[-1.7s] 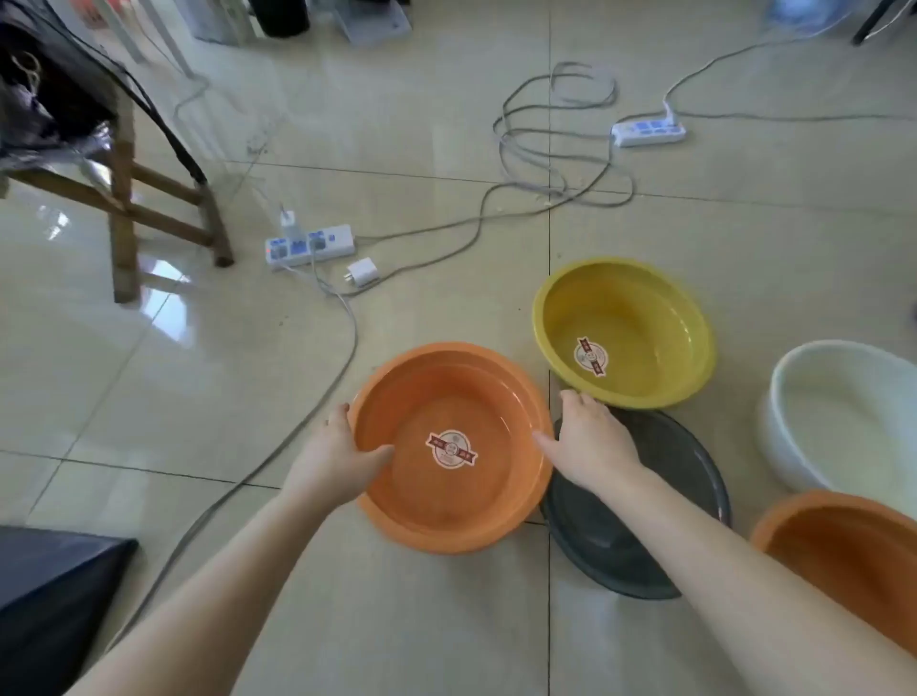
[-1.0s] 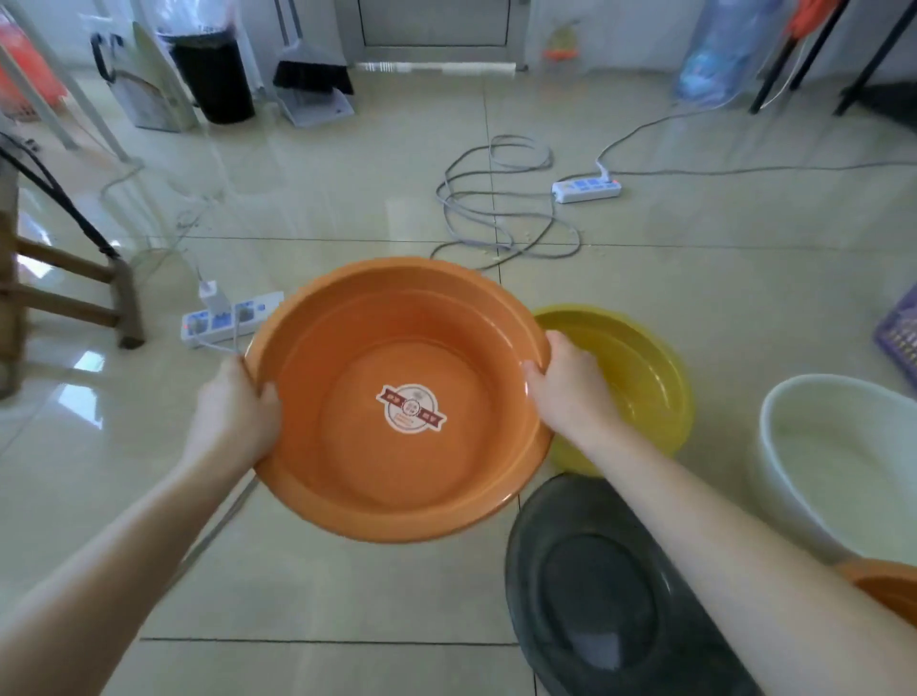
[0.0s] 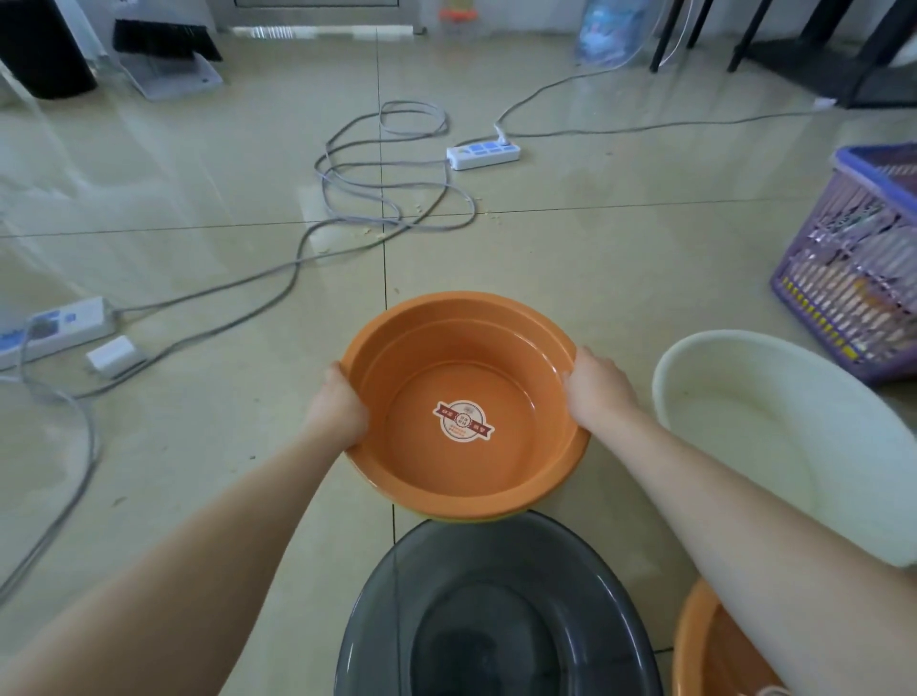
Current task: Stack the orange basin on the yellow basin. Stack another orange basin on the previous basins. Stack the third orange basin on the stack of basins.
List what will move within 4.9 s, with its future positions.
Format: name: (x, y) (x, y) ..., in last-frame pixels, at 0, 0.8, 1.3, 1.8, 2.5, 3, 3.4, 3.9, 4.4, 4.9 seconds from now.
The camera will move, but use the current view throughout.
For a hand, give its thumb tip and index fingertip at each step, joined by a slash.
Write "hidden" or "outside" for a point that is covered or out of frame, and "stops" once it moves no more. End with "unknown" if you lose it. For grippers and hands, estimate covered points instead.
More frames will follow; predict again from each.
orange plastic basin: (463, 405) (470, 432) (470, 432) (470, 432) hidden hidden hidden hidden hidden hidden
orange plastic basin: (724, 653) outside outside (585, 326) (467, 409) (468, 444) stops
orange plastic basin: hidden outside outside outside outside outside outside outside outside (529, 341)
left hand: (349, 402)/(333, 371) outside/(767, 585) (768, 613)/(741, 564) (383, 290)/(383, 267) (347, 394)/(348, 379) (607, 379)/(559, 366) outside outside (893, 472)/(836, 427) (360, 329)/(341, 312)
right hand: (580, 369)/(582, 365) outside outside (760, 279)/(781, 280) (596, 372)/(591, 361) (752, 427)/(791, 403) outside outside outside (704, 331)/(730, 334)

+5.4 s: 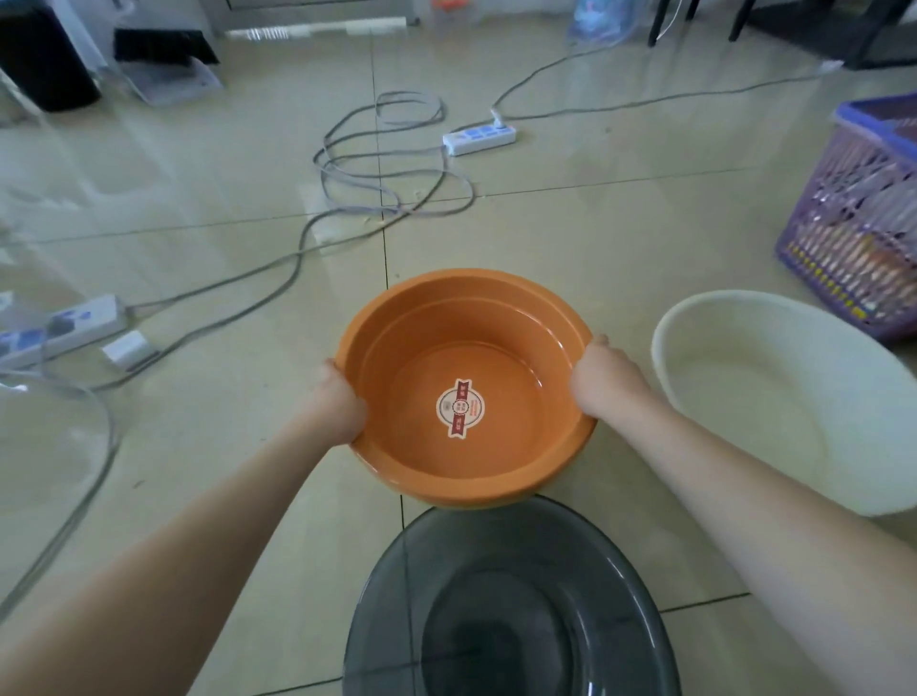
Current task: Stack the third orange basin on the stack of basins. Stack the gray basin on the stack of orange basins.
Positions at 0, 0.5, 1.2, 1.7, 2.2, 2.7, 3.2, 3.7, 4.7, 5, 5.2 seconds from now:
orange plastic basin: (466, 386) (465, 379) (813, 234) (789, 416) (631, 407) (530, 416) stops
translucent gray basin: (509, 614) (509, 614) (509, 614) (509, 614) (509, 614) (509, 614) (509, 614) outside (533, 398) (523, 407) (520, 407)
left hand: (350, 396)/(328, 368) (351, 383)/(341, 377) (651, 210)/(644, 213) (672, 373)/(649, 358) (526, 393)/(509, 375) (405, 438)/(334, 414) outside/(337, 609) outside (427, 391)/(420, 365) (421, 397)/(411, 339) (440, 389)/(377, 336)
right hand: (596, 367)/(605, 350) (570, 362)/(577, 372) outside outside (756, 387)/(765, 393) (626, 391)/(675, 376) (583, 692)/(644, 587) outside (643, 368)/(652, 349) (631, 371)/(628, 335) (599, 386)/(662, 327)

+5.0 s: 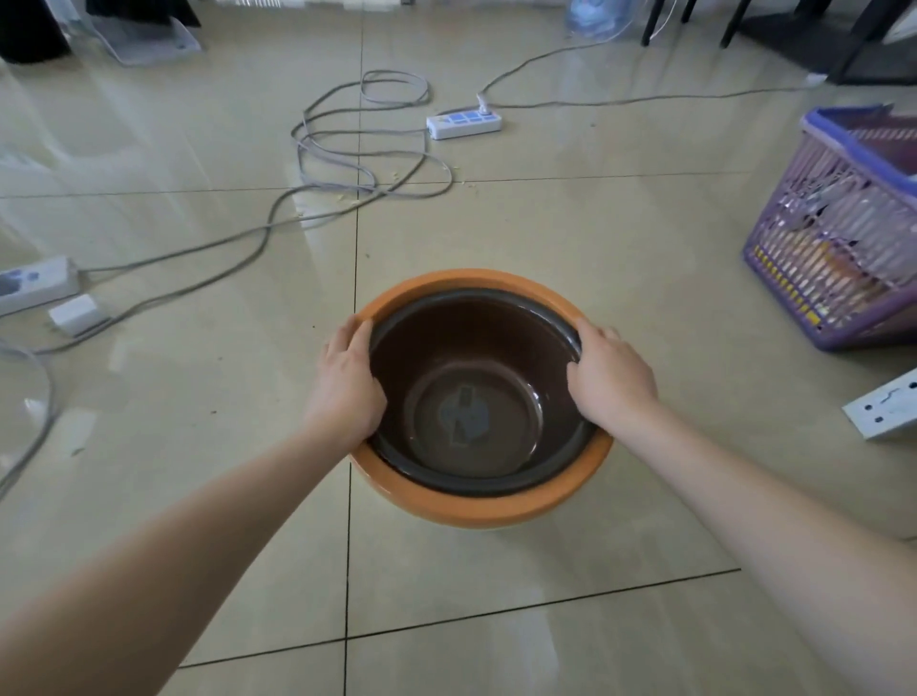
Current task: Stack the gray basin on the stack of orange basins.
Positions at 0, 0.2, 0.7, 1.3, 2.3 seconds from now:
orange plastic basin: (476, 399) (476, 399) (496, 389) (894, 399) (862, 424)
translucent gray basin: (474, 390) (470, 389) (490, 381) (860, 394) (836, 419)
left hand: (370, 375)/(365, 316) (390, 367)/(329, 310) (396, 376)/(365, 354) (748, 360)/(699, 336) (745, 379)/(697, 360)
right hand: (582, 359)/(582, 324) (550, 372)/(616, 317) (587, 393)/(631, 369) outside outside

